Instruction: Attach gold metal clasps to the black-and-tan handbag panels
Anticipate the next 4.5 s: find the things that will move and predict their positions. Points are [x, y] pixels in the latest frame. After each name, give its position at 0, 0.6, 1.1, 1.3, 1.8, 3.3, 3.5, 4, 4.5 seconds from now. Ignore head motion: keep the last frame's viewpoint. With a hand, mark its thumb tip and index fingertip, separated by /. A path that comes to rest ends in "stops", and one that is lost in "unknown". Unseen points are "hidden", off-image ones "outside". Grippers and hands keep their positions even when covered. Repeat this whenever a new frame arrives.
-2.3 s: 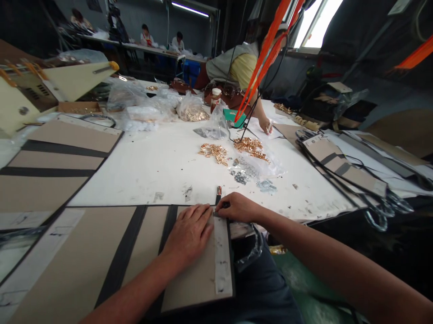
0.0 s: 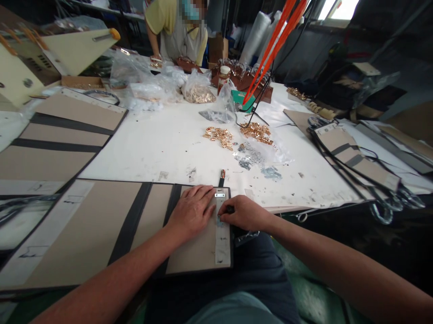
black-and-tan handbag panel: [129, 229] [128, 230] [130, 227] [133, 223] [133, 222] [129, 228] [130, 231] [131, 228] [132, 224]
dark-handled pressing tool: [229, 210] [228, 214] [236, 182] [233, 182] [229, 176] [221, 187] [223, 189] [235, 205] [240, 204]
left hand: [213, 205]/[217, 191] [212, 205]/[217, 191] [213, 205]/[216, 190] [212, 205]/[216, 190] [213, 205]/[217, 191] [210, 204]/[215, 191] [220, 253]/[221, 216] [215, 264]/[224, 225] [214, 270]/[223, 224]
right hand: [223, 217]/[220, 220] [223, 218]/[223, 217] [246, 156]/[247, 174] [241, 157]/[243, 174] [229, 157]/[234, 177] [212, 171]/[222, 188] [214, 170]/[223, 187] [235, 178]/[237, 198] [253, 178]/[251, 195]

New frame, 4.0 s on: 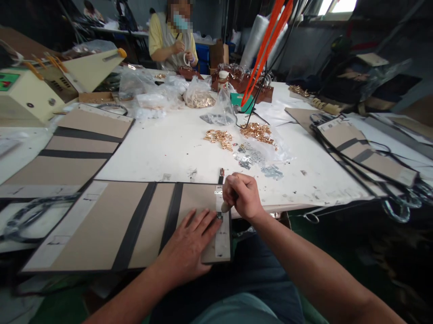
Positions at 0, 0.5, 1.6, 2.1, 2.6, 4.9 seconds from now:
black-and-tan handbag panel: [137, 225] [139, 222] [139, 224] [136, 229] [89, 230] hidden
dark-handled pressing tool: [229, 202] [235, 202] [211, 206] [264, 265] [212, 260] hidden
left hand: [215, 261]/[222, 222] [214, 266]/[222, 222] [212, 264]/[219, 226] [201, 257]/[219, 237] outside/[10, 193] unknown
right hand: [227, 176]/[231, 196] [247, 177]/[246, 193] [203, 189]/[215, 212] [242, 262]/[257, 284] [173, 272]/[167, 259] unknown

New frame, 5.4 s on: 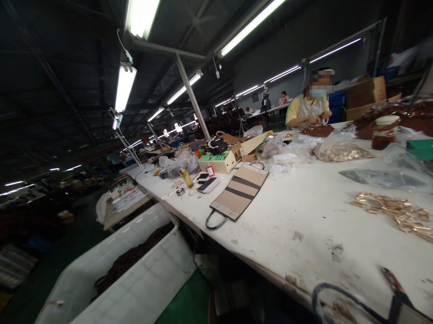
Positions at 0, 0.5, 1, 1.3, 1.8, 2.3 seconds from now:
dark-handled pressing tool: hidden hidden outside outside outside [420, 315]

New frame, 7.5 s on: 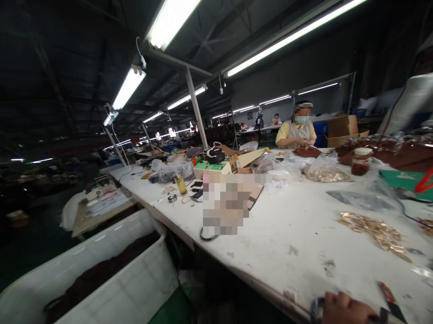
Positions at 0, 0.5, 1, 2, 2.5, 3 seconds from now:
dark-handled pressing tool: hidden hidden hidden outside outside [425, 278]

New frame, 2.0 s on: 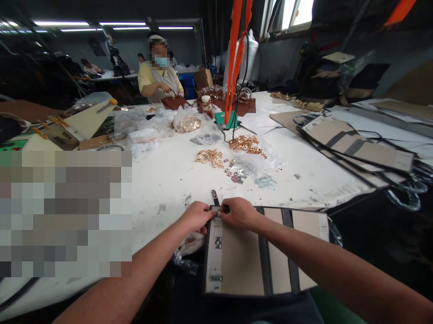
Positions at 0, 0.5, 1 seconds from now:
black-and-tan handbag panel: [271, 252] [267, 254] [260, 251]
dark-handled pressing tool: [226, 210] [244, 202] [212, 195]
right hand: [223, 213]/[223, 213] [243, 184]/[245, 200] [203, 192]/[215, 205]

